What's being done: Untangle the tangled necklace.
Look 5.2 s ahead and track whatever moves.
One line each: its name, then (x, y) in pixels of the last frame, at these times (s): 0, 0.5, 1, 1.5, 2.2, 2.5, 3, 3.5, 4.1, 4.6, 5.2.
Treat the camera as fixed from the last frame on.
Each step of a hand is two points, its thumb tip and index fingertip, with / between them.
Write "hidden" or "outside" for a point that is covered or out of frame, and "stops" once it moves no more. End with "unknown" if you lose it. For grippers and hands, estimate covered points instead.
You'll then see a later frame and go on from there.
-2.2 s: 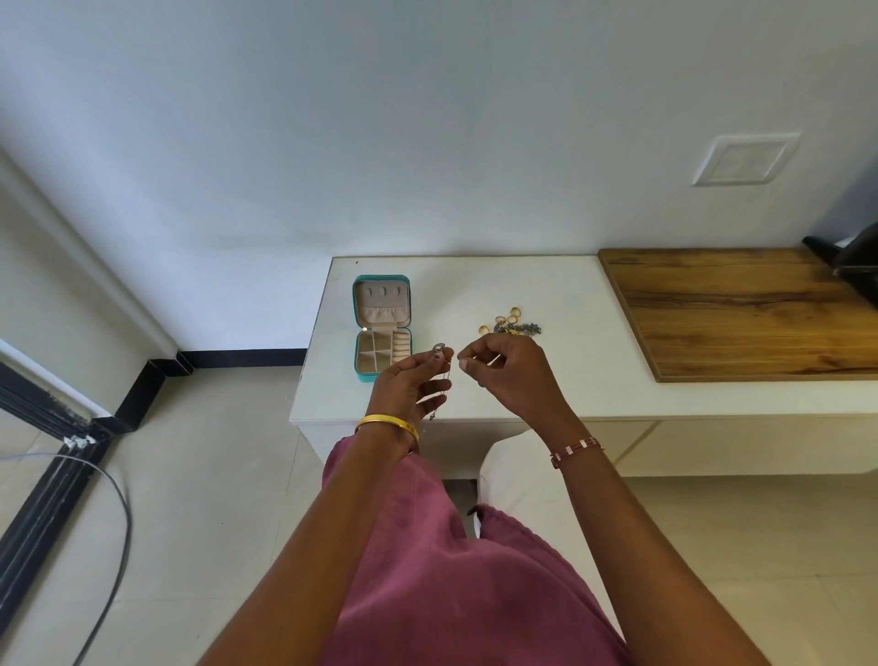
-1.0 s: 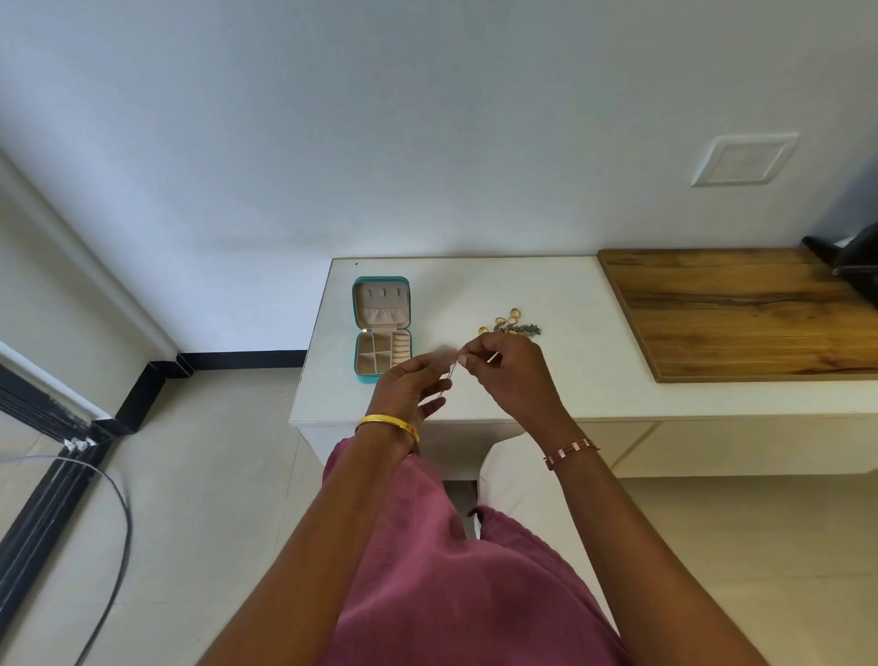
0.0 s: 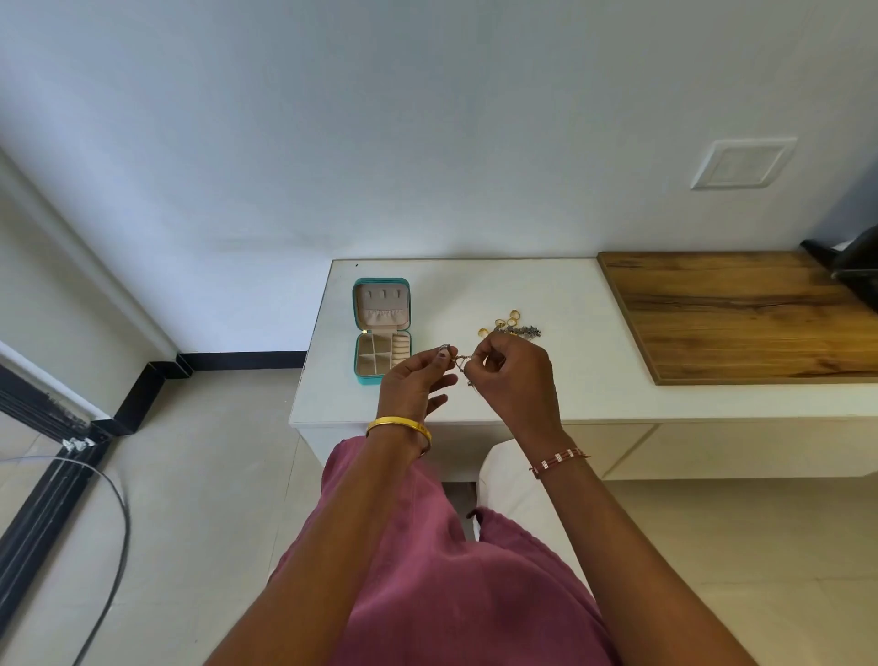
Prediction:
thin chain necklace with pendant: (458, 361) (437, 349) (446, 357) (457, 360) (453, 365) (454, 381) (447, 365) (444, 372) (447, 379) (458, 385) (445, 371)
left hand: (447, 350)/(454, 348) (434, 344)/(441, 340) (438, 347)/(451, 347) (436, 353)/(443, 356) (447, 356)/(450, 362) (440, 347)/(447, 362) (407, 338)/(421, 345) (434, 337)/(442, 350) (427, 349)/(444, 363) (428, 346)/(447, 354) (410, 345)/(427, 352)
right hand: (472, 356)/(474, 359) (464, 355)/(463, 353) (452, 357)/(456, 359) (464, 353)/(465, 356) (459, 361)/(459, 361) (457, 362)/(459, 365) (483, 359)/(485, 367) (449, 366)/(448, 368) (452, 369)/(450, 389) (457, 371)/(461, 391) (465, 371)/(480, 395)

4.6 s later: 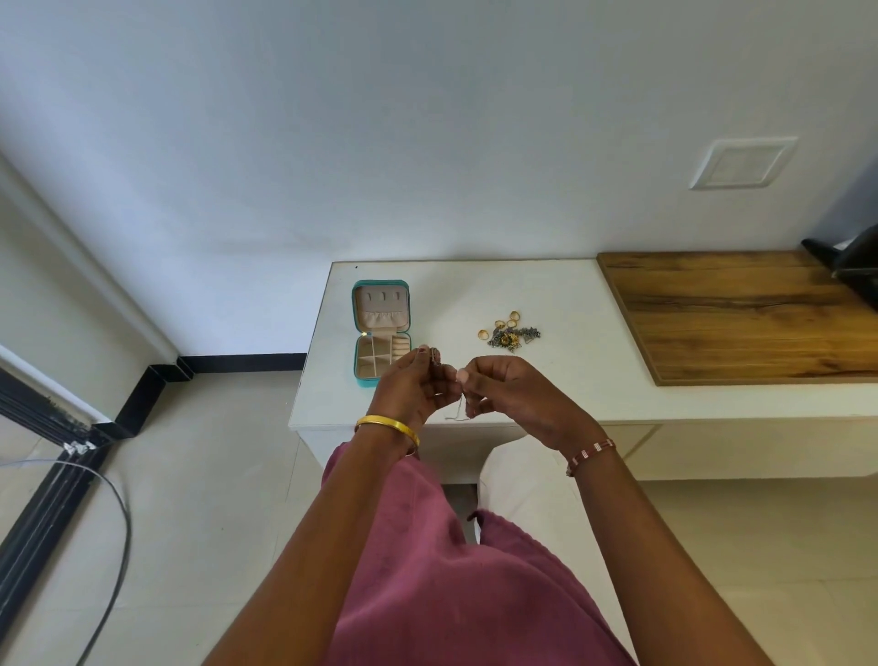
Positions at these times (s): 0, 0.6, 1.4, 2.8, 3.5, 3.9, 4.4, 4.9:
thin chain necklace with pendant: (457, 387) (444, 373) (462, 363) (462, 373) (461, 377) (458, 361) (466, 361) (462, 368)
left hand: (427, 348)/(445, 357) (408, 348)/(426, 355) (389, 346)/(404, 350) (441, 356)/(459, 356) (455, 364)/(463, 365) (448, 359)/(450, 370) (450, 364)/(462, 376) (451, 368)/(448, 364)
right hand: (455, 374)/(460, 394) (464, 374)/(478, 398) (522, 335)/(525, 355) (464, 345)/(460, 342) (466, 349)/(461, 345) (463, 350)/(455, 346) (474, 345)/(465, 342) (469, 353)/(461, 348)

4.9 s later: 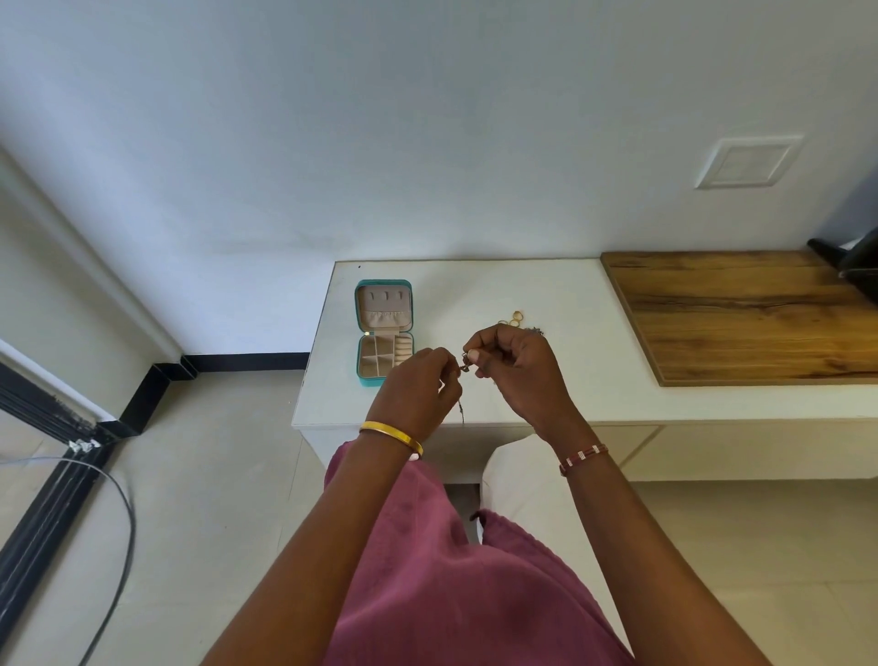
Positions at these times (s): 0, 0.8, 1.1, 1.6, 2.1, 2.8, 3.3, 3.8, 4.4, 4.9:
thin chain necklace with pendant: (465, 368) (469, 368) (472, 365) (473, 365) (482, 373) (469, 375) stops
left hand: (454, 368)/(451, 364) (456, 378)/(467, 388) (455, 385)/(472, 386) (449, 378)/(467, 375) (459, 374)/(467, 378) (467, 371)/(477, 378) (457, 363)/(467, 364) (454, 358)/(465, 360) (459, 371)/(470, 366) (460, 389)/(471, 363)
right hand: (472, 353)/(464, 349) (478, 350)/(470, 346) (483, 346)/(473, 342) (487, 343)/(479, 339) (489, 340)/(480, 336) (471, 350)/(465, 346) (465, 372)/(469, 378) (466, 369)/(467, 373) (464, 371)/(474, 381) (475, 374)/(473, 380)

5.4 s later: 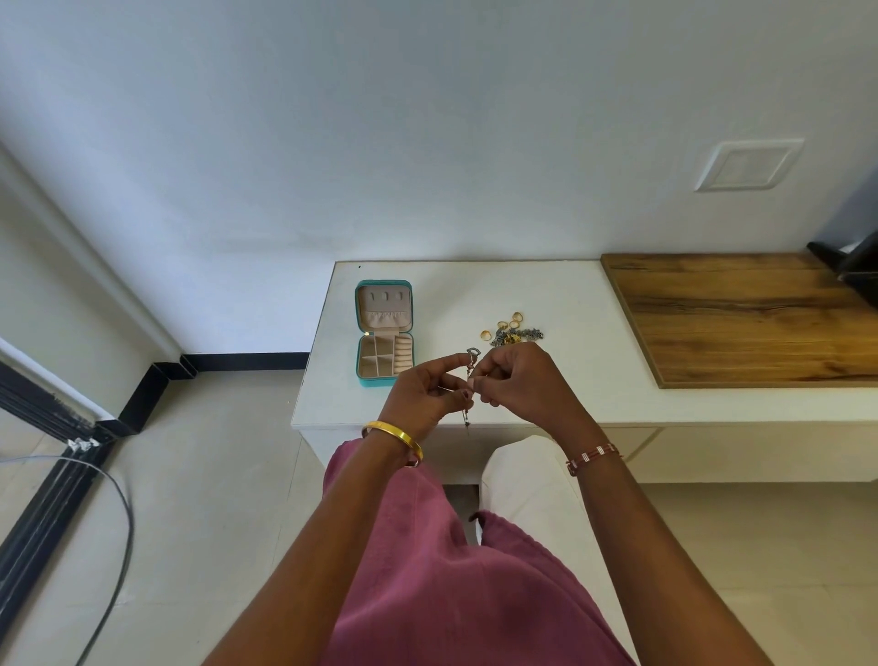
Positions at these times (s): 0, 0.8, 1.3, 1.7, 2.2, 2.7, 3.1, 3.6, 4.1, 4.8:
thin chain necklace with pendant: (469, 379) (462, 396) (456, 397) (452, 398) (458, 401) (466, 403) (467, 396) (459, 395) (450, 380) (453, 377)
left hand: (469, 395)/(472, 349) (462, 389)/(465, 358) (454, 386)/(438, 340) (449, 389)/(427, 338) (446, 383)/(423, 335) (448, 402)/(465, 361) (440, 393)/(467, 381) (452, 376)/(468, 391) (443, 368)/(457, 376) (431, 369)/(442, 374)
right hand: (472, 380)/(471, 382) (466, 378)/(472, 391) (453, 385)/(456, 388) (456, 386)/(456, 389) (454, 391)/(456, 387) (478, 375)/(471, 382) (490, 374)/(485, 380) (478, 361)/(477, 369) (451, 378)/(458, 380) (466, 370)/(464, 372)

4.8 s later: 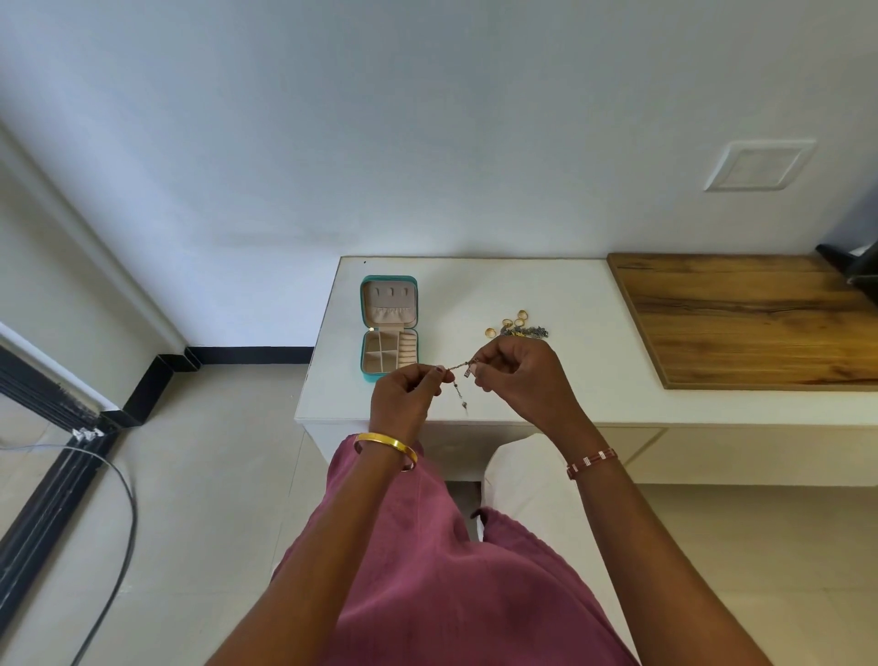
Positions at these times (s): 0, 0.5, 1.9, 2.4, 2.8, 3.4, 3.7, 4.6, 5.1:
thin chain necklace with pendant: (458, 373) (468, 387) (463, 406) (462, 401) (456, 378) stops
left hand: (437, 365)/(448, 371) (459, 371)/(464, 367) (460, 392)/(468, 405) (455, 389)/(468, 397) (456, 371)/(460, 372) (453, 361)/(463, 366) (449, 357)/(458, 356) (458, 356)/(464, 350) (459, 356)/(461, 348)
right hand: (472, 367)/(470, 368) (469, 377)/(474, 381) (471, 384)/(469, 384) (468, 384)/(464, 385) (462, 359)/(461, 359) (464, 354)/(464, 355) (469, 350)/(467, 347) (464, 357)/(464, 356) (461, 354)/(460, 352)

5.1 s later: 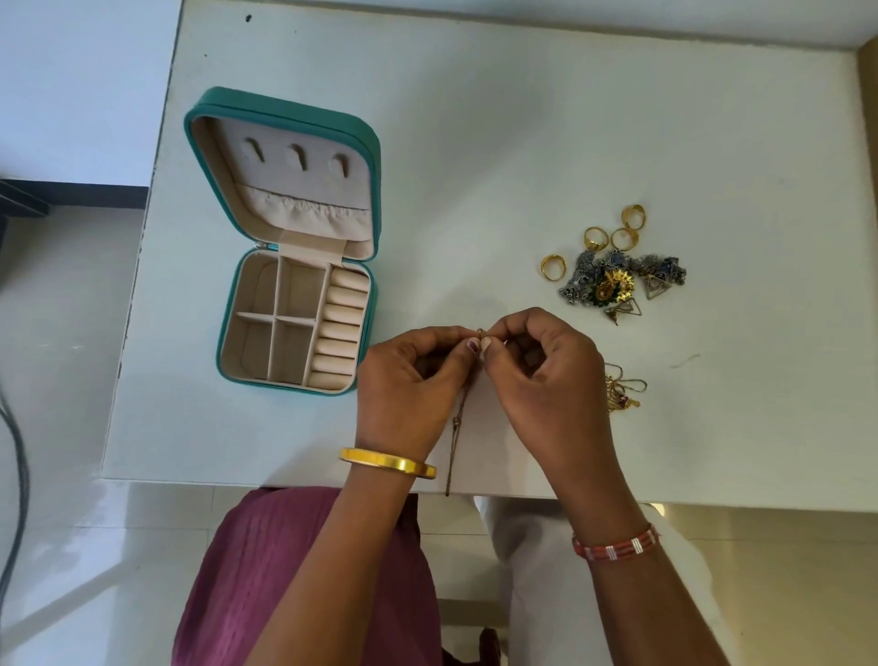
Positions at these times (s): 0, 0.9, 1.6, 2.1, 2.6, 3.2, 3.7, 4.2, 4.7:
thin chain necklace with pendant: (465, 384) (469, 379) (471, 393) (477, 375) (471, 384) (468, 368) (502, 393) (508, 327) (519, 292)
left hand: (475, 340)/(482, 324) (455, 330)/(476, 331) (457, 333)/(473, 330) (444, 332)/(464, 331) (460, 328)/(483, 324) (454, 329)/(472, 311) (459, 334)/(492, 346) (445, 310)/(439, 358) (420, 296)/(433, 323)
right hand: (480, 337)/(478, 331) (493, 325)/(487, 328) (469, 339)/(468, 340) (469, 332)/(472, 338) (472, 338)/(467, 344) (487, 340)/(485, 346) (515, 307)/(530, 363) (625, 266)/(625, 330) (648, 280)/(639, 290)

